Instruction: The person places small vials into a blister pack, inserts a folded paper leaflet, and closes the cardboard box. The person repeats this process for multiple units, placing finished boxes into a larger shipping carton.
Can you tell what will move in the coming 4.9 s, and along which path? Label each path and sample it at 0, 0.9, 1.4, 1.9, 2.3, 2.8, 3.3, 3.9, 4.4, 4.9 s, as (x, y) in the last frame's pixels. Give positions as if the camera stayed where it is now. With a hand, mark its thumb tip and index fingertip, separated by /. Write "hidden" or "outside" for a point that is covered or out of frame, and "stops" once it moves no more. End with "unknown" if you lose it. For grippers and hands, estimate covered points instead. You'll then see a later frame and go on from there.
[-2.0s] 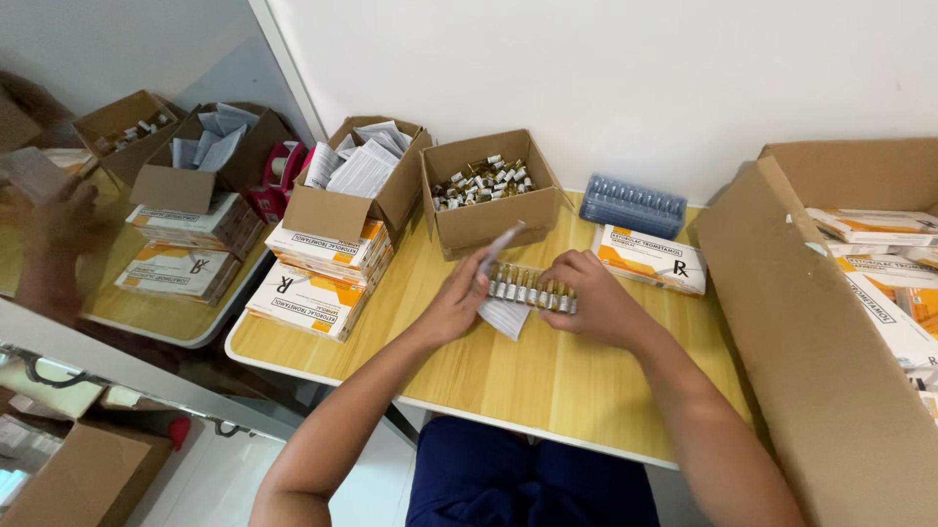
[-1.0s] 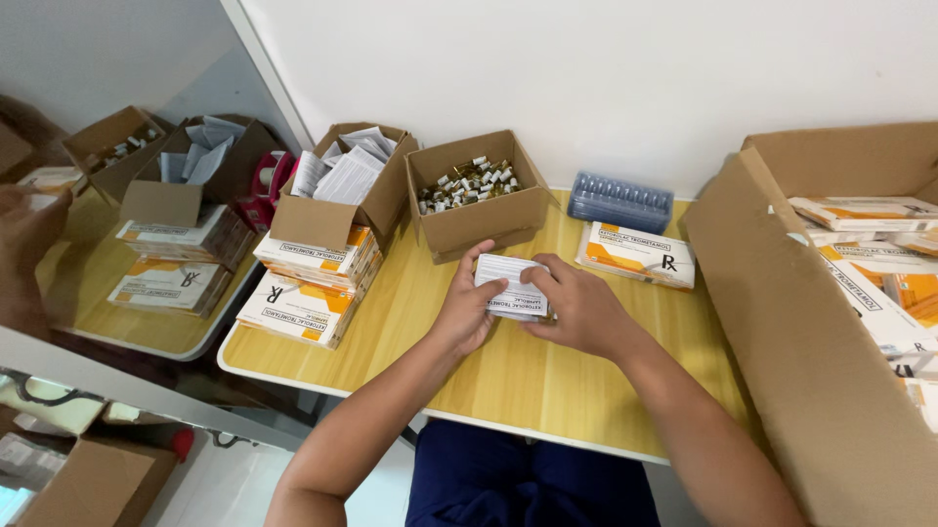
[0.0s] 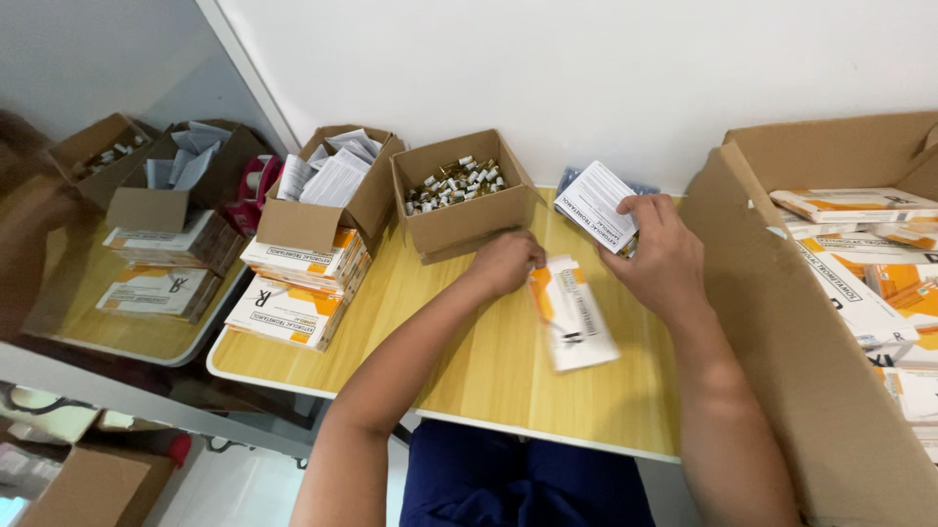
clear blister tray filled with vials: (621, 239) (572, 287) (560, 295) (548, 319) (551, 307) hidden hidden hidden hidden hidden
folded white paper leaflet: (598, 205) (549, 270) (541, 281) (528, 315) (524, 307) hidden hidden hidden hidden hidden
white and orange medicine box: (572, 313) (463, 311) (459, 313) (459, 315) (456, 317) (526, 243) (566, 235) (540, 237) (532, 234) (541, 238)
left hand: (534, 264)/(540, 266) (471, 343)/(517, 308) (470, 342)/(516, 331) (465, 346)/(517, 318) (472, 345)/(493, 280) (547, 275)/(526, 190) (603, 255)/(559, 199) (597, 260)/(529, 188) (578, 249)/(532, 189) (573, 255)/(551, 193)
right hand: (600, 244)/(623, 211) (575, 300)/(567, 265) (570, 306)/(553, 275) (542, 341)/(537, 310) (557, 298)/(570, 284) (572, 233)/(579, 215) (601, 225)/(600, 217) (574, 237)/(576, 229) (557, 240)/(551, 219) (562, 240)/(570, 215)

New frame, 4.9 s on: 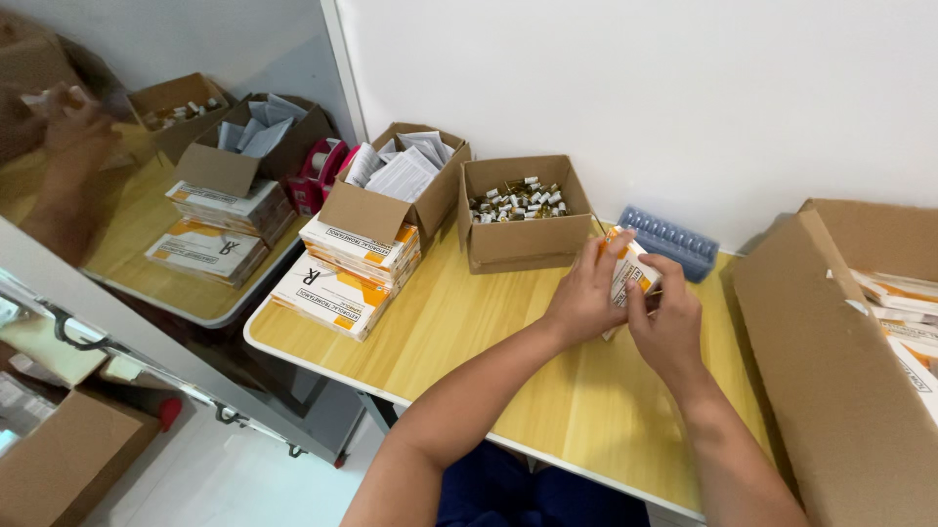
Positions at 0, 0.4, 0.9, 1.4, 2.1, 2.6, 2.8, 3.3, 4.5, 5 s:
white and orange medicine box: (624, 278) (618, 251) (334, 304) (330, 290) (330, 287) (341, 292) stops
white and orange medicine box: hidden hidden hidden hidden hidden hidden hidden hidden (593, 317) (603, 294)
left hand: (635, 300)/(627, 234) (640, 288)/(627, 219) (353, 328)/(401, 301) (371, 327)/(380, 295) (396, 287)/(357, 253) (502, 308)/(480, 275) (676, 344)/(676, 309) (915, 461)/outside (565, 306)/(597, 324) (611, 339)/(616, 253)
right hand: (629, 283)/(643, 260) (639, 283)/(679, 254) (586, 303)/(607, 278) (581, 304)/(596, 279) (577, 311)/(589, 285) (603, 302)/(617, 284) (702, 309)/(726, 287) outside (641, 280)/(628, 239) (634, 274)/(620, 272)

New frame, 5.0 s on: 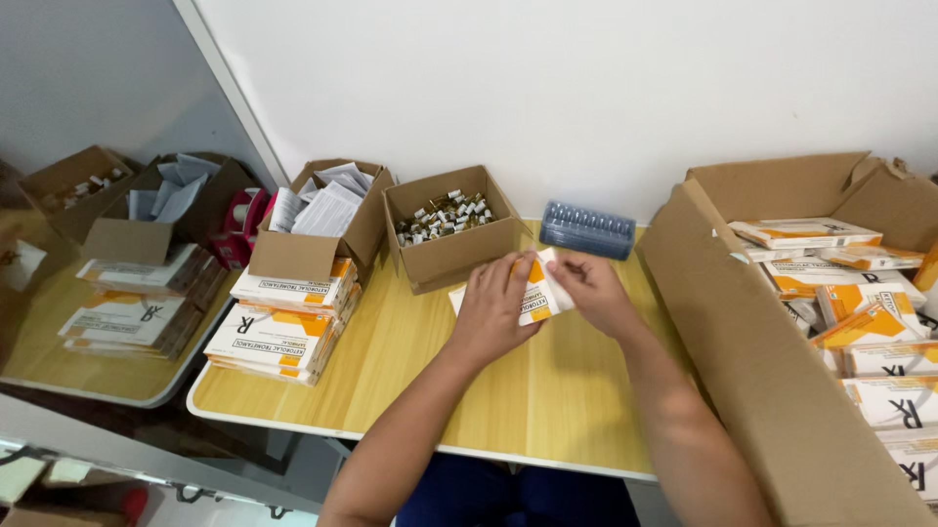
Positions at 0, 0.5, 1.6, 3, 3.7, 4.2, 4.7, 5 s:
white and orange medicine box: (511, 293) (477, 311) (463, 312) stops
stack of bluish plastic blister trays: (588, 230) (581, 231) (574, 256) (588, 241) (579, 258) (585, 266) (597, 262) (572, 258)
left hand: (547, 330)/(532, 250) (522, 340)/(503, 270) (594, 315)/(593, 261) (595, 312)/(564, 261) (575, 298)/(529, 233) (583, 299)/(533, 237) (594, 301)/(562, 244) (574, 285)/(534, 237)
right hand: (553, 267)/(543, 267) (601, 251)/(600, 236) (605, 258)/(606, 259) (591, 268)/(588, 264) (569, 296)/(569, 283) (594, 255)/(592, 252) (623, 245)/(618, 242) (573, 264)/(574, 254)

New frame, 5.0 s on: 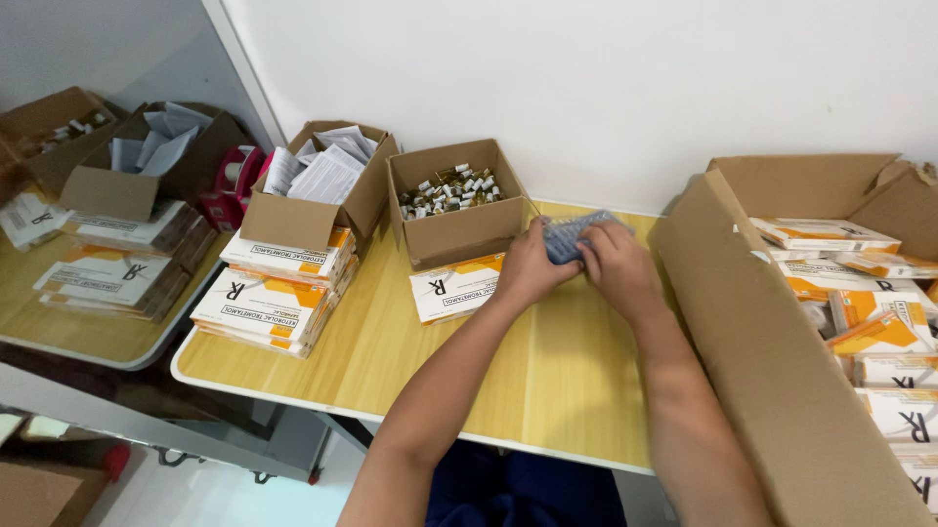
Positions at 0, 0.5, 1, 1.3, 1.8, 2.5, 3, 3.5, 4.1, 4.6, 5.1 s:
white and orange medicine box: (463, 287) (463, 287) (463, 287) (463, 287) (463, 287) (463, 287) (463, 287) (463, 287) (546, 287) (556, 277) (551, 273)
stack of bluish plastic blister trays: (582, 239) (574, 235) (560, 236) (565, 232) (576, 255) (589, 280) (595, 246) (596, 229) stops
single clear plastic blister tray: hidden (606, 216) (591, 234) (595, 247) (650, 196) (569, 222) (541, 204) (562, 309) (497, 378) stops
left hand: (580, 267)/(542, 215) (595, 249)/(540, 198) (575, 233)/(527, 198) (582, 232)/(533, 189) (566, 232)/(560, 220) (574, 229)/(564, 204) (538, 216)/(535, 203) (498, 266)/(492, 235) (526, 304)/(554, 297) (445, 182)/(436, 173) (429, 183)/(432, 187)
right hand: (582, 245)/(585, 235) (606, 234)/(607, 237) (577, 266)/(581, 257) (588, 270)/(597, 253) (654, 229)/(660, 218) (583, 255)/(581, 238) (611, 257)/(598, 214) (585, 296)/(576, 293) (568, 304)/(566, 279) (576, 268)/(576, 257) (469, 171)/(458, 172)

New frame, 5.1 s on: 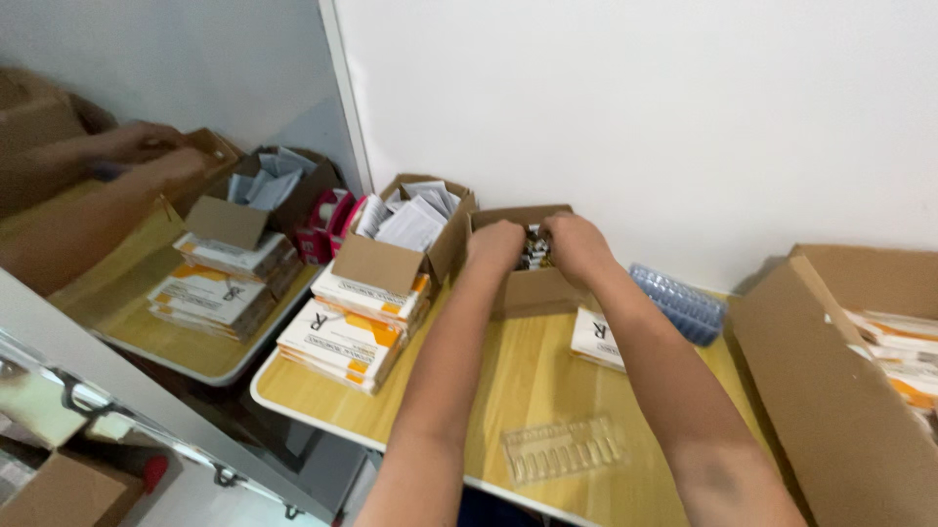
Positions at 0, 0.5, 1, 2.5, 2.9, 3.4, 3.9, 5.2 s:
single clear plastic blister tray: (564, 449) (564, 449) (553, 443) (594, 403) (594, 403) (594, 403) (576, 402) (587, 404)
small amber vial with white label: hidden hidden hidden (546, 405) (546, 402) (542, 396) (537, 387) (537, 387)
small amber vial with white label: hidden hidden hidden (597, 351) (562, 399) (553, 399) (542, 386) (545, 392)
left hand: (510, 241)/(512, 245) (513, 244)/(512, 244) (534, 227)/(521, 231) (584, 333)/(584, 348) (544, 377)/(535, 368) (542, 371)/(544, 368) (554, 351)/(550, 345) (583, 314)/(585, 309)
right hand: (554, 235)/(543, 235) (541, 234)/(542, 233) (539, 421)/(524, 404) (609, 339)/(608, 337) (570, 381)/(565, 382) (554, 402)/(556, 388) (548, 402)/(548, 392) (615, 340)/(626, 316)

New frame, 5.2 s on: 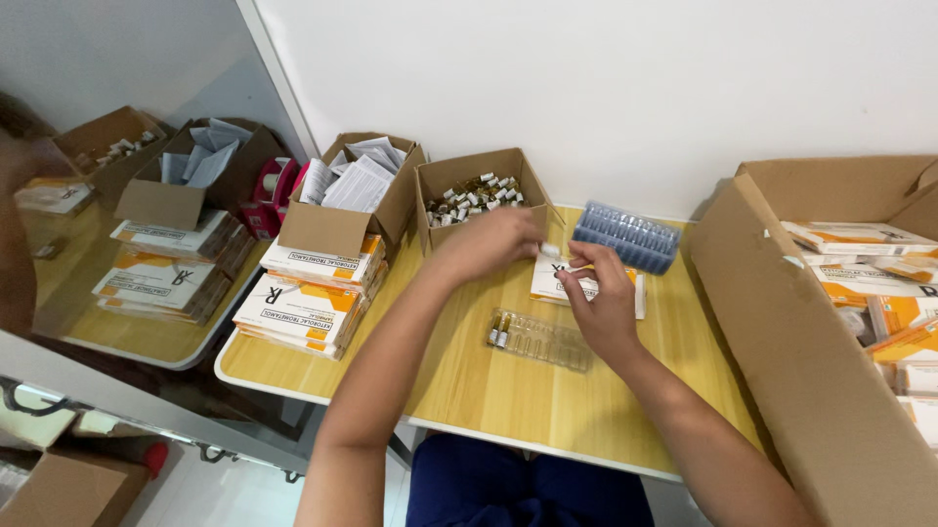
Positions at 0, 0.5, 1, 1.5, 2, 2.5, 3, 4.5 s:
small amber vial with white label: (548, 250) (509, 328) stops
small amber vial with white label: hidden hidden hidden hidden hidden (531, 334) (519, 327) (508, 333)
left hand: (532, 254)/(534, 248) (502, 315)/(498, 306) (502, 311)/(501, 308) (482, 200)/(486, 200) (453, 178)/(456, 181) (523, 320)/(532, 320) (511, 325)/(521, 313) (496, 302)/(495, 301)
right hand: (562, 274)/(570, 250) (514, 346)/(513, 333) (513, 351)/(512, 341) (515, 348)/(511, 336) (531, 319)/(530, 309) (560, 295)/(557, 291) (531, 341)/(525, 334) (521, 342)/(509, 336)

